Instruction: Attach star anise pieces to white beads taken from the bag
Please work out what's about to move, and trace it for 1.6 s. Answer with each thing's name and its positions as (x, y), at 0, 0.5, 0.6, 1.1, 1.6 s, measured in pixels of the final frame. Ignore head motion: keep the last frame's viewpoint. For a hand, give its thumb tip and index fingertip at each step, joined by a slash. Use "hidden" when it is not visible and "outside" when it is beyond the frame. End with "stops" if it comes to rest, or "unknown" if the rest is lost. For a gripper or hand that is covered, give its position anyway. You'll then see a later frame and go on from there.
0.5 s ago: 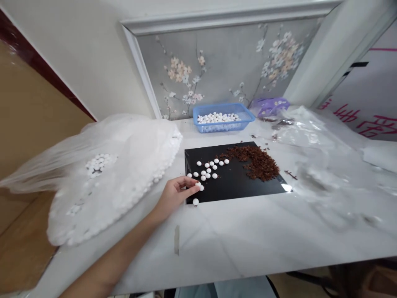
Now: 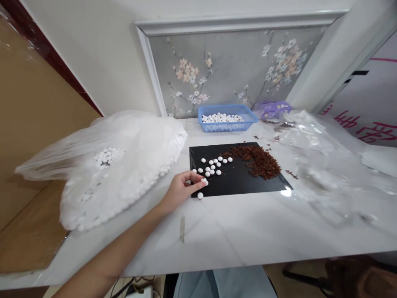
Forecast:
white bead: (204, 180) (197, 183) (198, 183) (201, 191) (201, 191)
left hand: (205, 183)/(202, 182) (198, 185)/(201, 183) (198, 184)/(200, 180) (205, 192)/(204, 170) (206, 195)/(203, 170)

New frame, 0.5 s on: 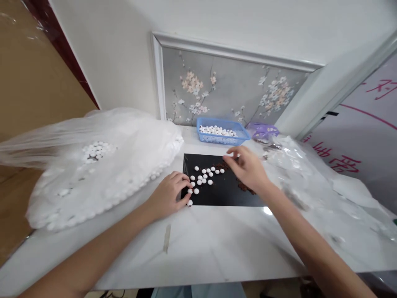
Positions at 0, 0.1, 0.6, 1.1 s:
white bead: (190, 191) (191, 191) (193, 200) (193, 200)
left hand: (190, 194)/(193, 192) (190, 193)/(193, 189) (196, 202)/(198, 179) (197, 205)/(197, 179)

